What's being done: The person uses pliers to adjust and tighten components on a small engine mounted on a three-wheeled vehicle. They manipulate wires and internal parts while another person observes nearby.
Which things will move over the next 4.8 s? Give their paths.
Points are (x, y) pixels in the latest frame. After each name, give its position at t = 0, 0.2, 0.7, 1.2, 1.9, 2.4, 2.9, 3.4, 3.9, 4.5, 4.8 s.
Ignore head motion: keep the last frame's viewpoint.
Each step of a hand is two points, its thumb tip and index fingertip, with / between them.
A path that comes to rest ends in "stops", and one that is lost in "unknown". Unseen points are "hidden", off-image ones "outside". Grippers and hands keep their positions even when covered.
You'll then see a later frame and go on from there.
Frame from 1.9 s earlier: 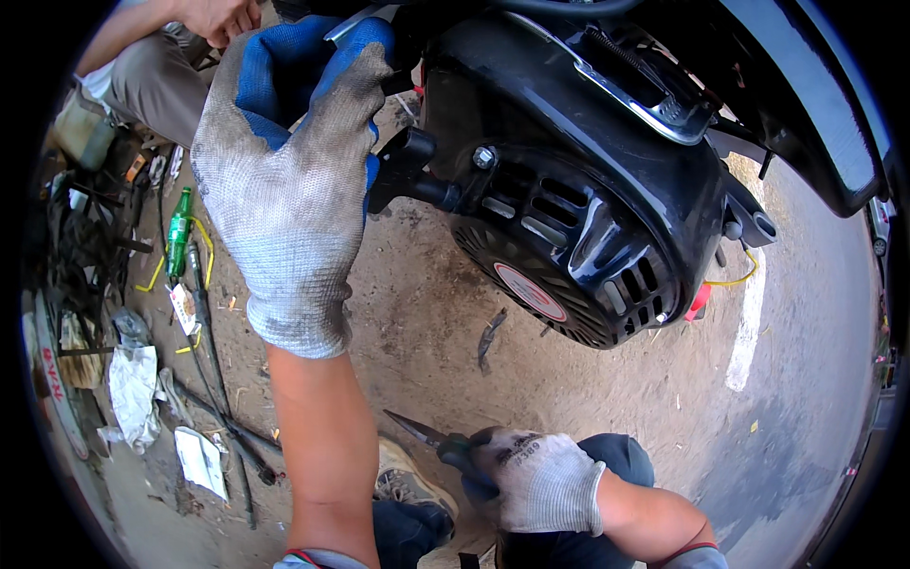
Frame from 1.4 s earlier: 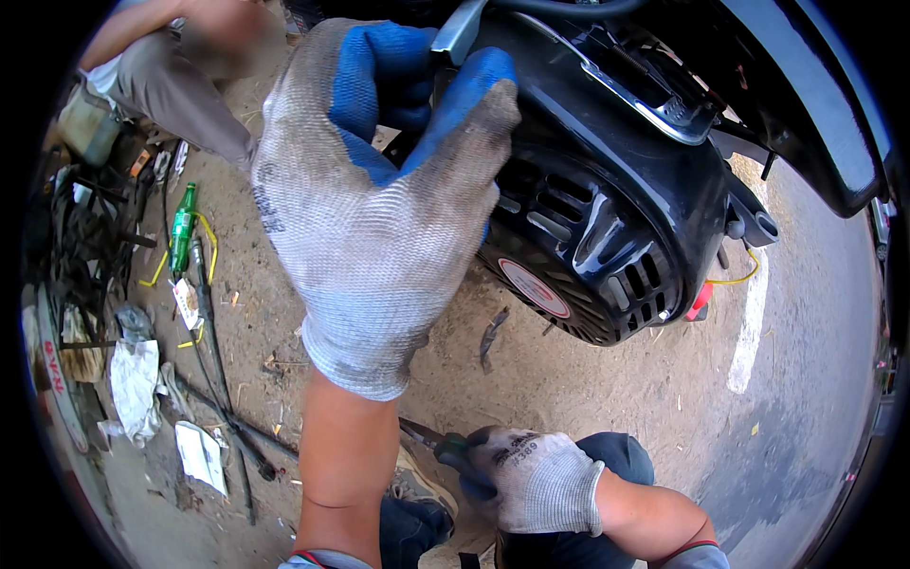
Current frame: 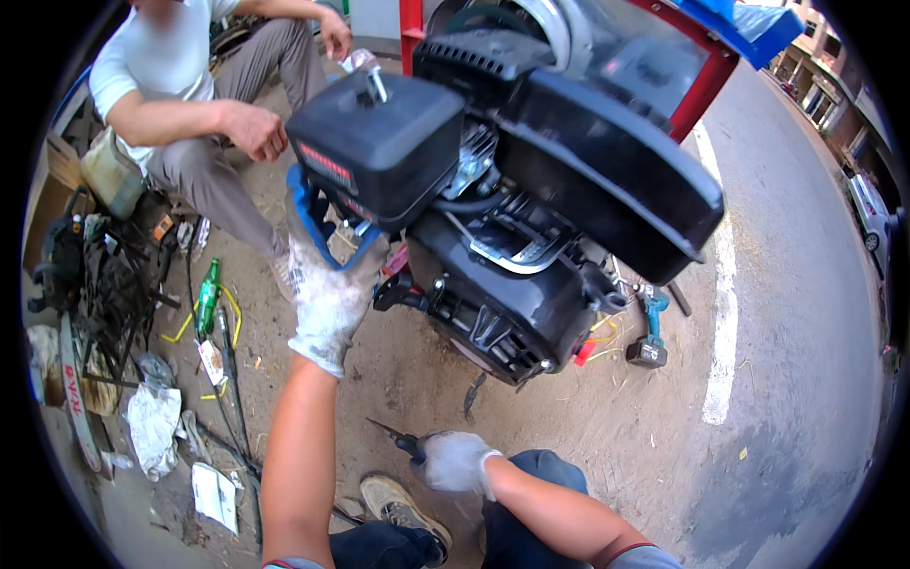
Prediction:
green-handled needle-nose pliers: (404, 441) (397, 432) (642, 147) (604, 109) (664, 75) (700, 50) (735, 28) (751, 35) (573, 320) (448, 327) (439, 318)
silver throttle lever: (363, 228) hidden hidden hidden hidden hidden hidden hidden hidden (425, 228) (425, 228)
left hand: (384, 243)/(309, 172) (350, 236)/(304, 193) (384, 241)/(363, 230) (384, 245)/(362, 243) (379, 237)/(360, 222) (381, 238)/(361, 222) (410, 257)/(404, 252) (450, 262)/(431, 233) (440, 294)/(449, 225) (454, 296)/(472, 220) (454, 298)/(470, 219)
right hand: (422, 467)/(430, 462) (404, 457)/(413, 454) (648, 246)/(636, 201) (603, 161)/(590, 154) (662, 133)/(645, 123) (719, 114)/(660, 133) (794, 106)/(727, 66) (782, 112)/(746, 79) (597, 404)/(507, 403) (414, 362)/(417, 360) (412, 349)/(414, 347)

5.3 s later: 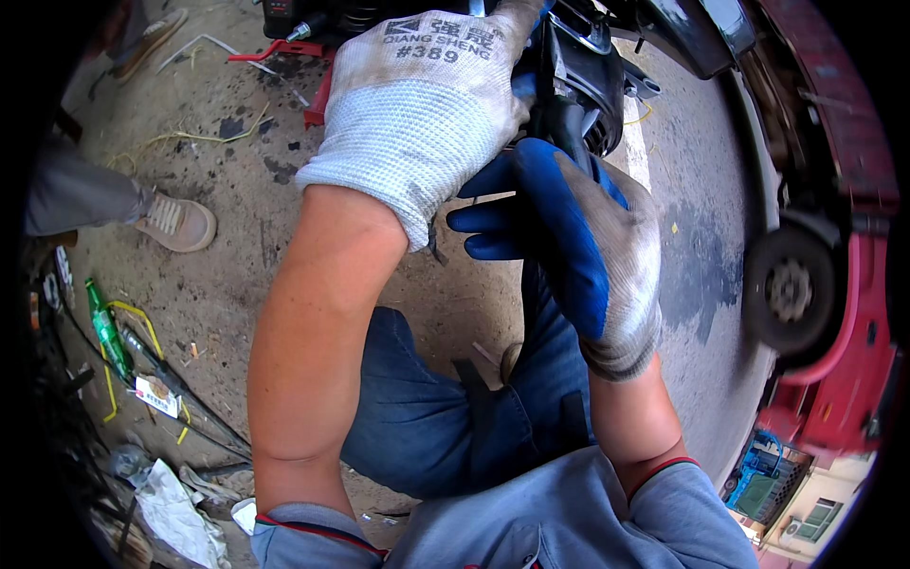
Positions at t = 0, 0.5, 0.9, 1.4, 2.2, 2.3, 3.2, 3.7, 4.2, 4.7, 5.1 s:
green-handled needle-nose pliers: (559, 107) (559, 105) (550, 104) (546, 117) (546, 117) (546, 125) (588, 113) (589, 101) (589, 97) (588, 98) (579, 96)
left hand: (521, 82)/(505, 7) (520, 75)/(510, 5) (494, 81)/(507, 18) (459, 93)/(495, 13) (460, 89)/(503, 10) (467, 86)/(510, 10) (506, 78)/(542, 6) (501, 78)/(534, 9) (499, 79)/(527, 9) (497, 80)/(523, 9) (496, 81)/(518, 10)
right hand: (544, 163)/(499, 144) (544, 145)/(493, 159) (577, 150)/(471, 187) (575, 176)/(560, 236) (576, 189)/(532, 158) (579, 193)/(486, 175) (630, 171)/(544, 182) (642, 148)/(540, 171) (643, 144)/(541, 161) (640, 148)/(545, 158) (645, 137)/(533, 156)

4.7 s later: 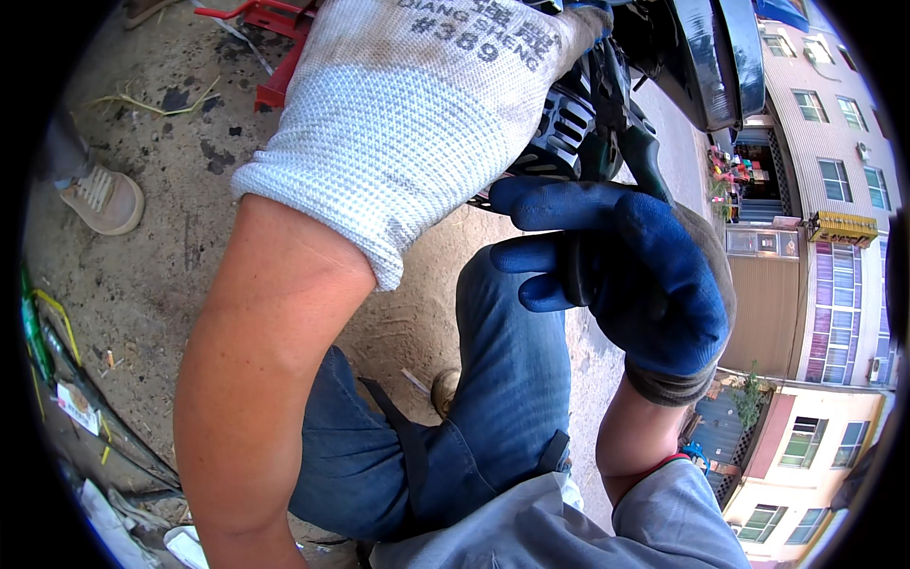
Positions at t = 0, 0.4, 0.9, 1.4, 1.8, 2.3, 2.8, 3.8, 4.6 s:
green-handled needle-nose pliers: (616, 132) (613, 130) (608, 130) (609, 133) (617, 132) (637, 141) (634, 131) (631, 140) (614, 146)
left hand: (510, 89)/(564, 18) (509, 90)/(557, 18) (512, 94)/(556, 20) (518, 97)/(557, 21) (522, 100)/(559, 26) (530, 97)/(562, 19) (536, 90)/(562, 14) (519, 98)/(538, 16) (546, 93)/(564, 14)
right hand: (665, 198)/(546, 188) (675, 189)/(541, 185) (661, 192)/(531, 182) (652, 203)/(529, 191) (685, 215)/(580, 149) (706, 233)/(618, 169) (705, 229)/(621, 152) (692, 235)/(613, 162) (650, 198)/(556, 210)

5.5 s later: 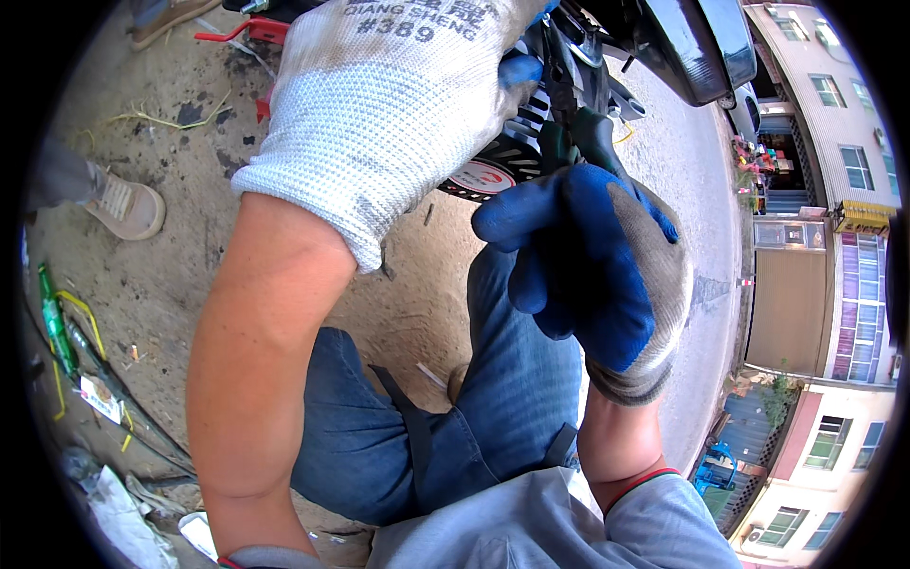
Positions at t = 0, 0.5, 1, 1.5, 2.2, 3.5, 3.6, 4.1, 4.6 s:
green-handled needle-nose pliers: (572, 122) (614, 192) (611, 143) (603, 122) (606, 114) (612, 124) (603, 134) (592, 138) (588, 129)
left hand: (513, 74)/outside (509, 80)/outside (511, 79)/outside (525, 72)/outside (517, 74)/outside (521, 75)/(522, 0) (530, 75)/(524, 4) (513, 81)/(509, 13) (511, 90)/(520, 12)
right hand: (603, 160)/(516, 203) (644, 239)/(552, 247) (644, 200)/(572, 228) (657, 168)/(569, 199) (656, 149)/(578, 173) (658, 172)/(584, 178) (655, 175)/(571, 181) (657, 183)/(541, 196) (661, 179)/(528, 188)

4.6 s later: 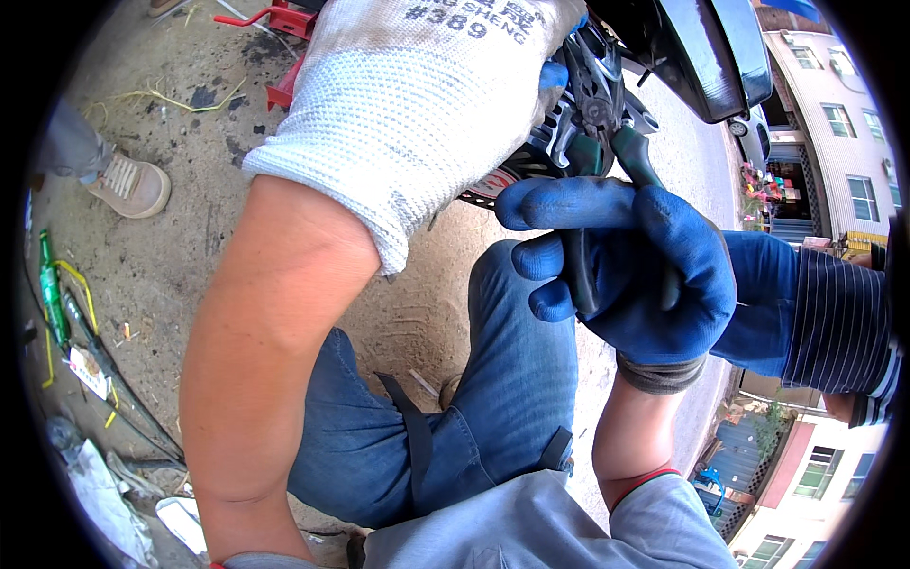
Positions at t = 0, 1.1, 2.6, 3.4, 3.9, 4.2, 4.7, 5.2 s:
green-handled needle-nose pliers: (603, 135) (565, 102) (567, 148) (573, 106) (568, 102) (562, 97) (562, 93) (587, 142)
left hand: (527, 91)/(540, 15) (502, 80)/(545, 0) (516, 73)/outside (514, 81)/(544, 1) (505, 81)/(537, 6) (492, 74)/(525, 15) (496, 72)/(532, 9) (522, 77)/(564, 7)
right hand: (674, 190)/(537, 192) (639, 163)/(478, 143) (647, 213)/(482, 166) (667, 171)/(507, 115) (652, 165)/(503, 108) (641, 161)/(486, 110) (637, 152)/(476, 126) (664, 205)/(493, 178)

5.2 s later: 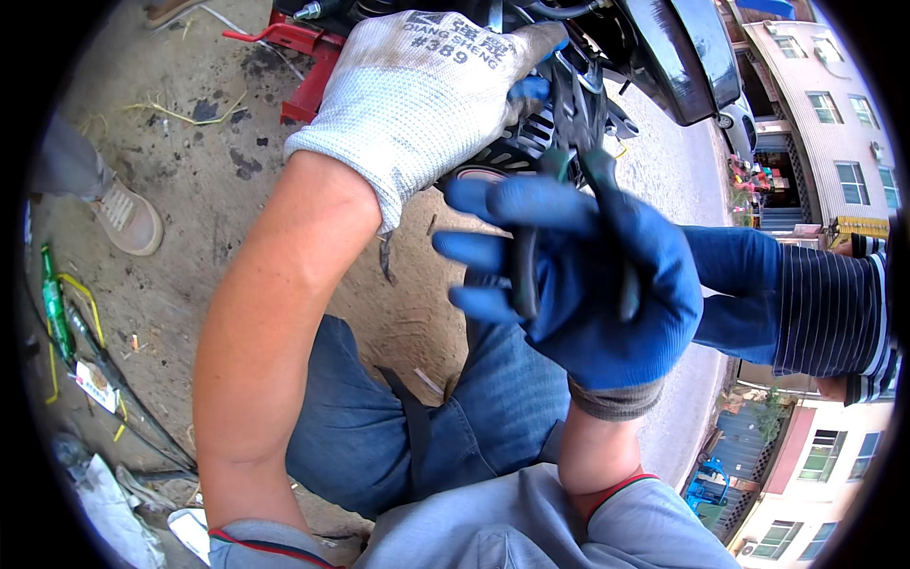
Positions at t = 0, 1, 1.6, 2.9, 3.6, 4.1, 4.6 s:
green-handled needle-nose pliers: (574, 154) (639, 264) (653, 147) (641, 227) (650, 215) (618, 240) (616, 264)
left hand: (517, 96)/(552, 32) (526, 113)/(550, 36) unknown
right hand: (638, 201)/(499, 185) (656, 306)/(592, 309) (659, 167)/(631, 164) (647, 237)/(617, 239) (662, 218)/(622, 228) (627, 244)/(592, 252) (623, 265)/(592, 275)

